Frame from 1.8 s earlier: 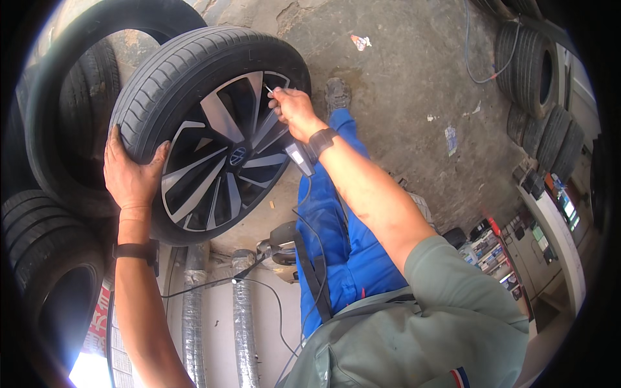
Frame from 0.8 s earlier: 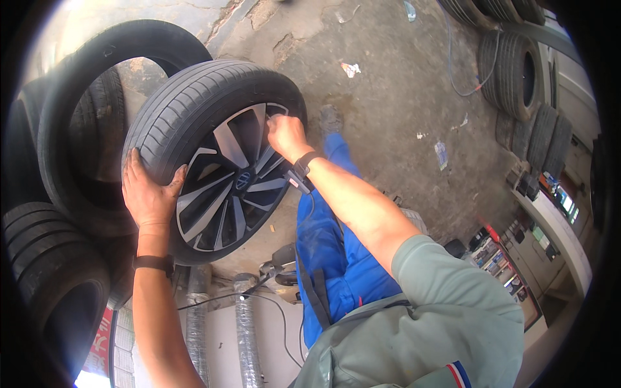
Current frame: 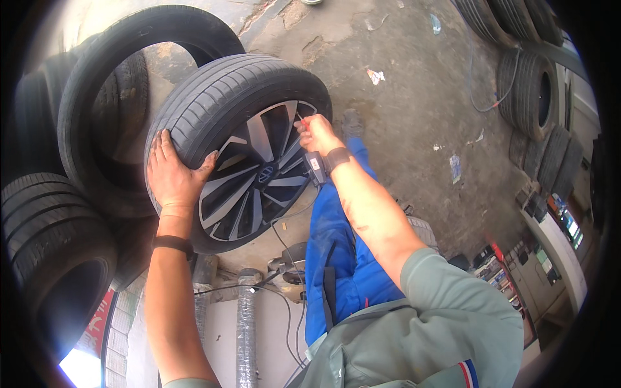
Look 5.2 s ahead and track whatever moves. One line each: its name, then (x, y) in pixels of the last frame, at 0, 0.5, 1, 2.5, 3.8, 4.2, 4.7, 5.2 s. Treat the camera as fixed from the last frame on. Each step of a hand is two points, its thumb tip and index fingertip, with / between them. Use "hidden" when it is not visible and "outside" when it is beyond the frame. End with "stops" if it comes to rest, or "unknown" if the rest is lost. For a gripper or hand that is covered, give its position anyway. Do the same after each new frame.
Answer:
red-handled valve core screwdriver: (303, 122) (302, 122) (304, 121) (303, 121) (383, 183) (425, 295) (416, 375) (420, 366)
left hand: (208, 153)/(162, 129) (212, 155)/(162, 131) (215, 154)/(166, 128) (209, 152)/(163, 129) (210, 147)/(164, 124) (352, 237)/(330, 211) (381, 320)/(375, 316) (412, 334)/(399, 341)
right hand: (304, 122)/(297, 122) (304, 114)/(301, 120) (304, 119)/(304, 124) (307, 117)/(305, 123) (378, 176)/(371, 178) (405, 259)/(397, 267) (391, 345)/(404, 327) (404, 355)/(400, 324)

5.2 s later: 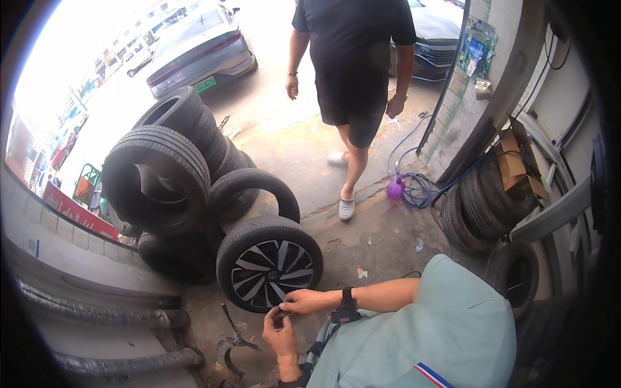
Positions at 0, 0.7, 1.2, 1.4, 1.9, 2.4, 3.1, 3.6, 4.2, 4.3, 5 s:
red-handled valve core screwdriver: (282, 308) (296, 339) (304, 319) (299, 330) (299, 373) (293, 387) stops
left hand: (288, 315)/(281, 307) (298, 339)/(284, 334) (295, 377)/(282, 378) (301, 381)/(294, 384) (332, 371)/(330, 373) (332, 371)/(330, 374) (316, 376)/(312, 377) (312, 373)/(309, 375) (386, 376)/(385, 380) (383, 373)/(381, 377) (292, 343)/(285, 345)
right hand: (279, 305)/(286, 308) (292, 332)/(295, 335) (293, 299)/(291, 302) (288, 314)/(287, 315) (296, 373)/(298, 372) (307, 367)/(307, 366) (330, 275)/(327, 275) (286, 244)/(286, 244) (230, 247)/(230, 238) (232, 244)/(232, 237) (271, 238)/(265, 232)

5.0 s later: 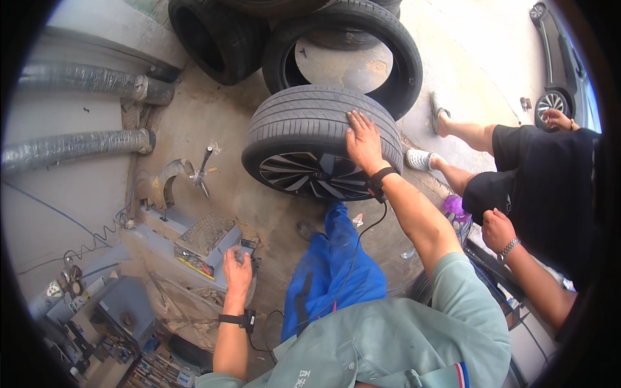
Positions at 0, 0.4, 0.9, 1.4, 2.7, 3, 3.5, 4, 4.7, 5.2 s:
car wheel with black and silver alloy rim: (320, 144) (316, 179) (304, 205) (307, 211) (295, 271) (291, 282) (292, 278) (262, 285) (219, 283) (199, 258)
left hand: (246, 254)/(238, 248) (309, 167)/(294, 148) (291, 187)/(276, 170) (277, 220)/(260, 209) (317, 284)/(304, 290) (296, 282)/(290, 279) (302, 306)/(306, 300) (263, 284)/(267, 282) (224, 261)/(212, 267) (215, 248)/(201, 252)
right hand: (350, 129)/(350, 113) (332, 205)/(328, 186) (306, 238)/(294, 223) (334, 217)/(325, 202) (298, 263)/(281, 261) (304, 254)/(290, 240) (299, 246)/(319, 228) (293, 254)/(300, 230) (244, 242)/(256, 227) (210, 234)/(229, 224)

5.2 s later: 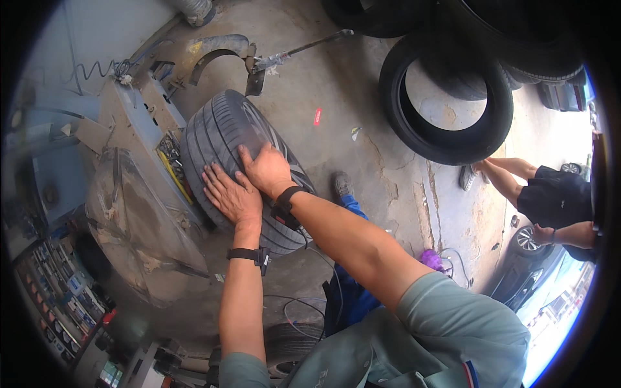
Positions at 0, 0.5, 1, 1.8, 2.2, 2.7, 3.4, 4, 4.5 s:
car wheel with black and silver alloy rim: (248, 173) (250, 123) (244, 109) (228, 118) (250, 180) (300, 270) stops
left hand: (231, 170)/(208, 164) (222, 166)/(201, 155) (222, 167)/(202, 154) (226, 181)/(205, 164) (222, 171)/(203, 157) (229, 262)/(219, 256) (236, 296)/(234, 299) (243, 263)/(234, 263) (249, 270)/(238, 269)
right hand: (240, 148)/(264, 151) (257, 126)/(275, 120) (257, 3)/(250, 8) (274, 17)/(284, 13) (427, 210)/(424, 208) (469, 283)/(473, 270) unknown

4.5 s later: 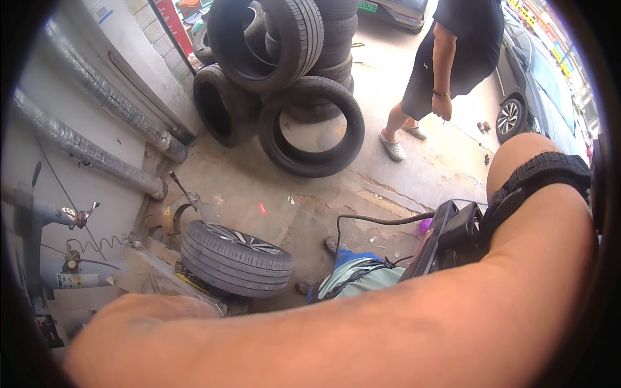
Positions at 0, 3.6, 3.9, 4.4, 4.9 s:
right hand: (442, 267)/(457, 256) (477, 264)/(512, 193) (388, 168)/(389, 172) (403, 178)/(408, 182) (321, 177)/(321, 179)

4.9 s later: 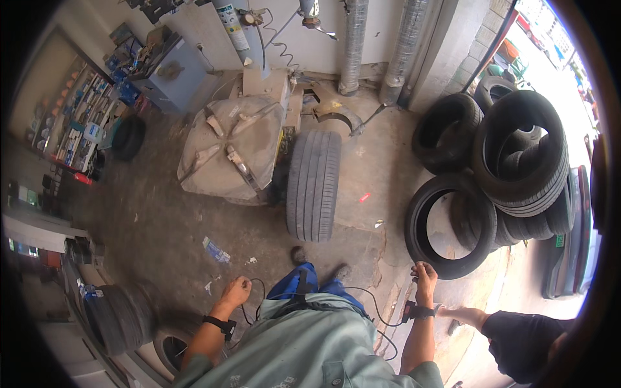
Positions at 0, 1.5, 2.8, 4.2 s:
car wheel with black and silver alloy rim: (313, 185) (336, 127) (334, 129) (320, 130)
tire changer bead breaker arm with blade and lever handle: (356, 130) (363, 100) (358, 108) (350, 103)
left hand: (250, 282)/(247, 281) (313, 167)/(309, 154) (312, 171)/(310, 157) (314, 176)/(310, 160)
right hand: (419, 262)/(416, 262) (380, 102)/(385, 101) (374, 104)/(371, 109) (380, 105)/(376, 110)

